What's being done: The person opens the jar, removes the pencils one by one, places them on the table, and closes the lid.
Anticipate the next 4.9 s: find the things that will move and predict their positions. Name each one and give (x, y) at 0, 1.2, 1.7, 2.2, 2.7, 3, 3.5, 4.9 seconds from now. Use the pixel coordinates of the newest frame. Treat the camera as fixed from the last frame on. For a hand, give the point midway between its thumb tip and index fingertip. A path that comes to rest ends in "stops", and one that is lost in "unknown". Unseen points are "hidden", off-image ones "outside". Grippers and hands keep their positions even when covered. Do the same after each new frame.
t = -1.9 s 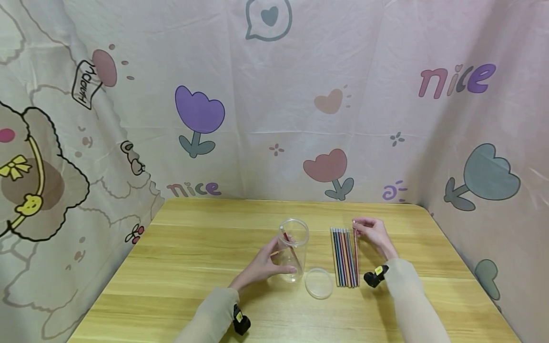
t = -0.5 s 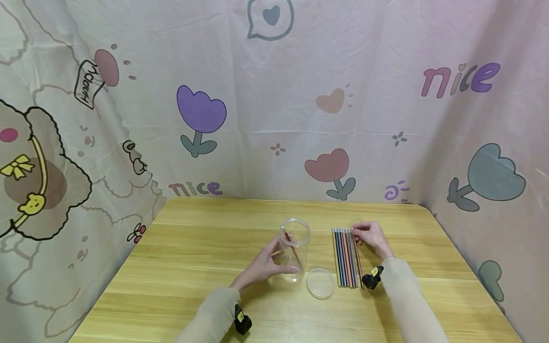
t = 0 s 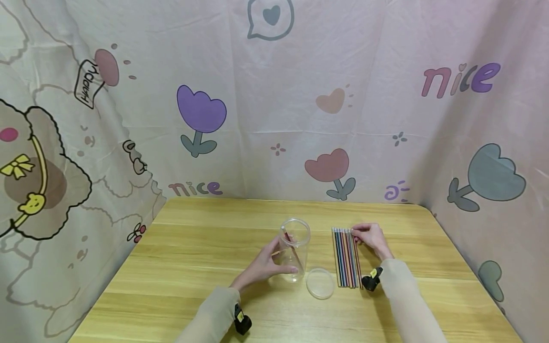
right hand: (346, 233) (344, 232) (344, 232) (345, 231) (346, 229) (345, 225) (345, 214) (318, 205)

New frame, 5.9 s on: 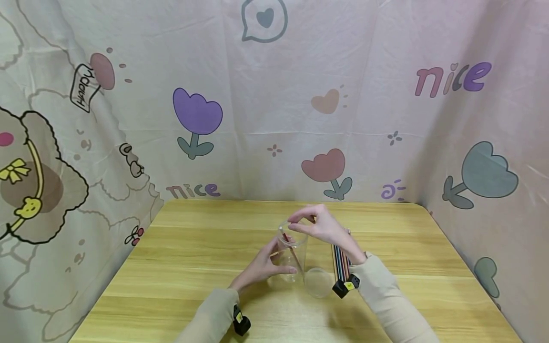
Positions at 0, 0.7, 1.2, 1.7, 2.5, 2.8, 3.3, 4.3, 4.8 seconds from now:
red pencil: (291, 249) (291, 249) (290, 249) (291, 247) (298, 233) (303, 224) (317, 212) (357, 205) (363, 224)
right hand: (280, 228) (274, 233) (273, 232) (276, 229) (291, 209) (302, 199) (325, 184) (371, 177) (361, 188)

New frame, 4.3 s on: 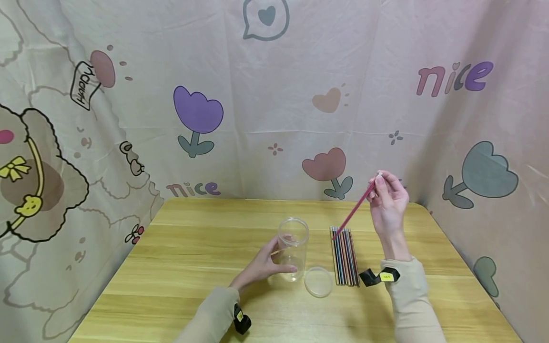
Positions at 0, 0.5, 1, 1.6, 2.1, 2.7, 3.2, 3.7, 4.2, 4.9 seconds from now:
red pencil: (358, 205) (364, 224) (367, 234) (366, 244) (365, 247) (363, 250) (361, 251) stops
right hand: (372, 176) (362, 187) (360, 201) (359, 212) (356, 216) (352, 222) (349, 227) (348, 229) stops

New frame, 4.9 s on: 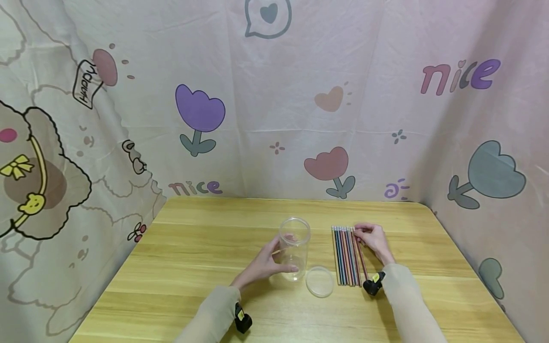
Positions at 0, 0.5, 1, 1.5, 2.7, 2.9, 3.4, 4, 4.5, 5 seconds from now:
right hand: (348, 231) (348, 231) (348, 231) (350, 229) (327, 242) (322, 252) (315, 275) (313, 285) stops

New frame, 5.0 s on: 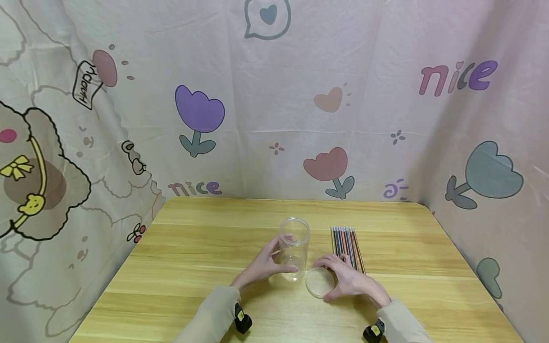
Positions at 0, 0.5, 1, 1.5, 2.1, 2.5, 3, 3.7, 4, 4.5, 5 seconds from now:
clear round jar lid: (320, 282) (321, 278) (324, 264) (326, 247) (327, 230) (323, 224) (307, 226) (297, 228) stops
right hand: (312, 287) (312, 282) (316, 267) (318, 250) (320, 231) (317, 225) (301, 227) (292, 228) (290, 229) stops

